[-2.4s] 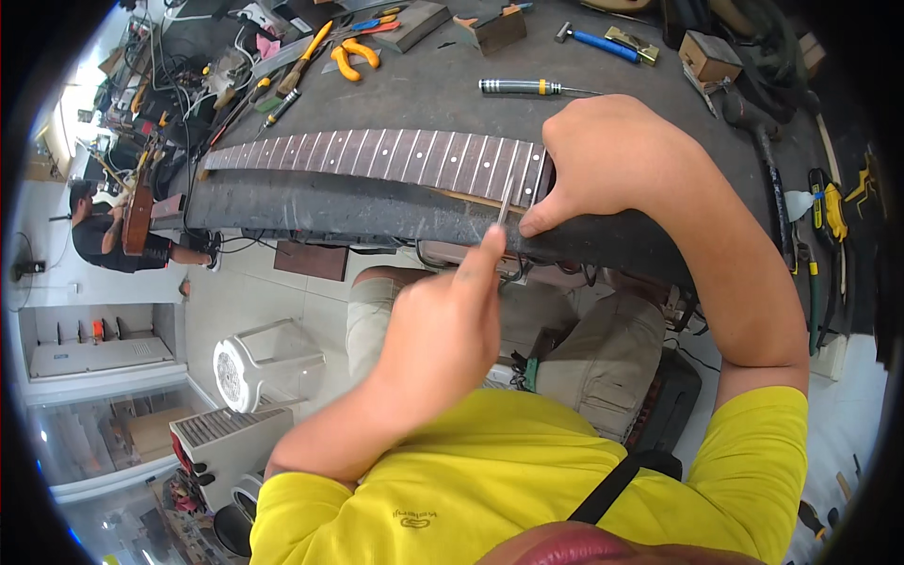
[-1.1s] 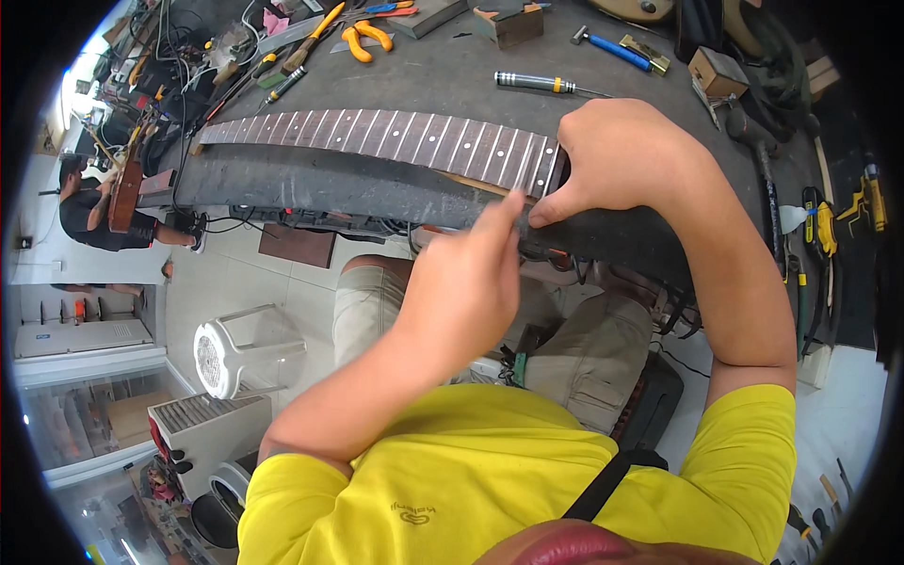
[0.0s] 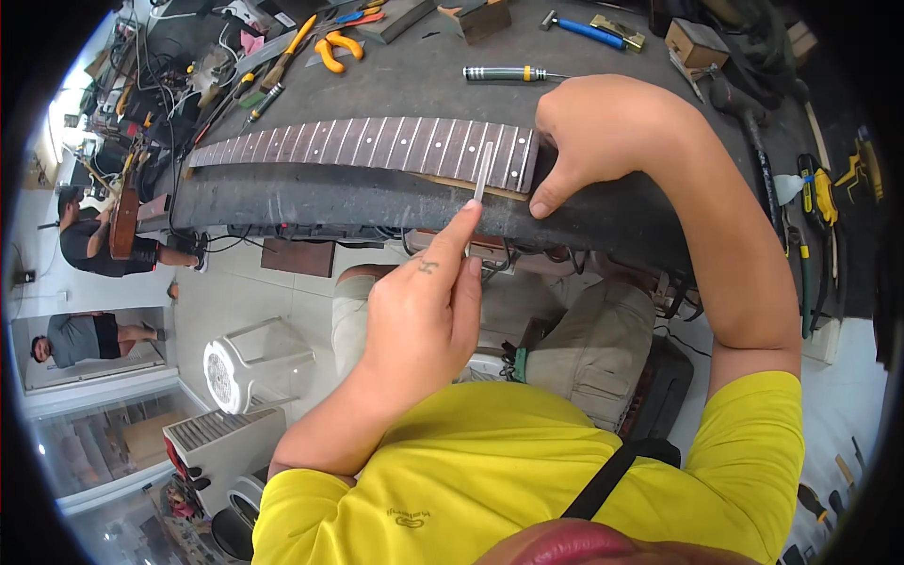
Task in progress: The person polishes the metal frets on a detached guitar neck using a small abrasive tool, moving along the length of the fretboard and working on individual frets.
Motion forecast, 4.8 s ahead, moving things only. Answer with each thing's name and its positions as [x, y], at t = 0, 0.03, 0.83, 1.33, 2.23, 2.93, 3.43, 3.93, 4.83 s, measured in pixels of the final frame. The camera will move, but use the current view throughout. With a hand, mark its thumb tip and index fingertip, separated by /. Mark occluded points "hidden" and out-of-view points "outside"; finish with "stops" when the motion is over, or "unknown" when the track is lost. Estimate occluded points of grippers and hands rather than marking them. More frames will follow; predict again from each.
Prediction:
thin metal fret file: [482, 179] [488, 179] [511, 185] [516, 155] [506, 206] [505, 196] [518, 180] [509, 193] [518, 161]
left hand: [470, 263]/[472, 199] [475, 266]/[477, 202] [491, 257]/[498, 198] [498, 240]/[506, 179] [482, 269]/[499, 207] [483, 267]/[496, 205] [491, 253]/[508, 203] [484, 265]/[501, 206] [498, 234]/[510, 193]
right hand: [546, 206]/[586, 150] [548, 206]/[585, 150] [543, 212]/[581, 151] [530, 208]/[579, 149] [532, 196]/[577, 147] [535, 196]/[580, 148] stops

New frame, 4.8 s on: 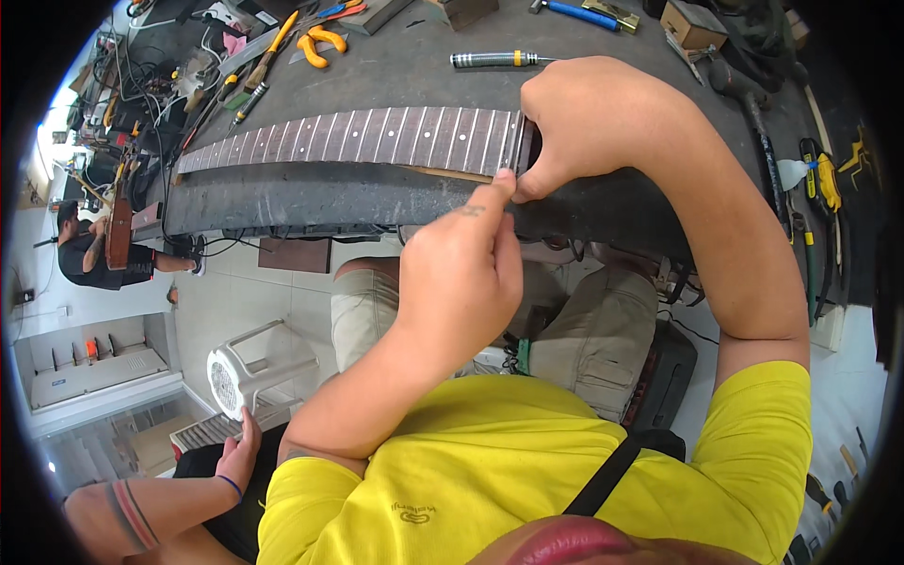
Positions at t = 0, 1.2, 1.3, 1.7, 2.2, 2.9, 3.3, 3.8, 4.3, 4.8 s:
thin metal fret file: [511, 153] [499, 202] [496, 195] [501, 184] [518, 134] [520, 123] [521, 132] [499, 189] [506, 154] [516, 133]
left hand: [493, 229]/[504, 187] [476, 265]/[501, 222] [474, 259]/[497, 215] [489, 261]/[494, 210] [503, 212]/[512, 163] [506, 174]/[511, 154] [501, 186]/[509, 168] [488, 234]/[497, 207] [484, 220]/[498, 185] [492, 190]/[506, 163]
right hand: [535, 187]/[577, 138] [531, 185]/[575, 143] [526, 185]/[572, 146] [528, 200]/[578, 137] [532, 203]/[586, 135] stops

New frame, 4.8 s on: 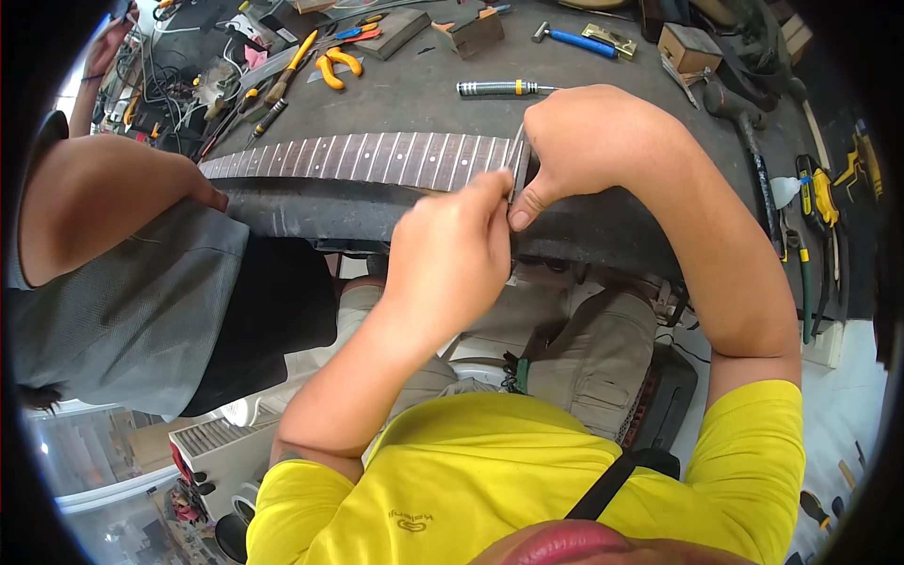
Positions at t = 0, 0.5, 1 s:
thin metal fret file: [514, 157] [496, 230] [491, 224]
left hand: [491, 211]/[505, 185] [481, 287]/[491, 248] [466, 289]/[481, 253]

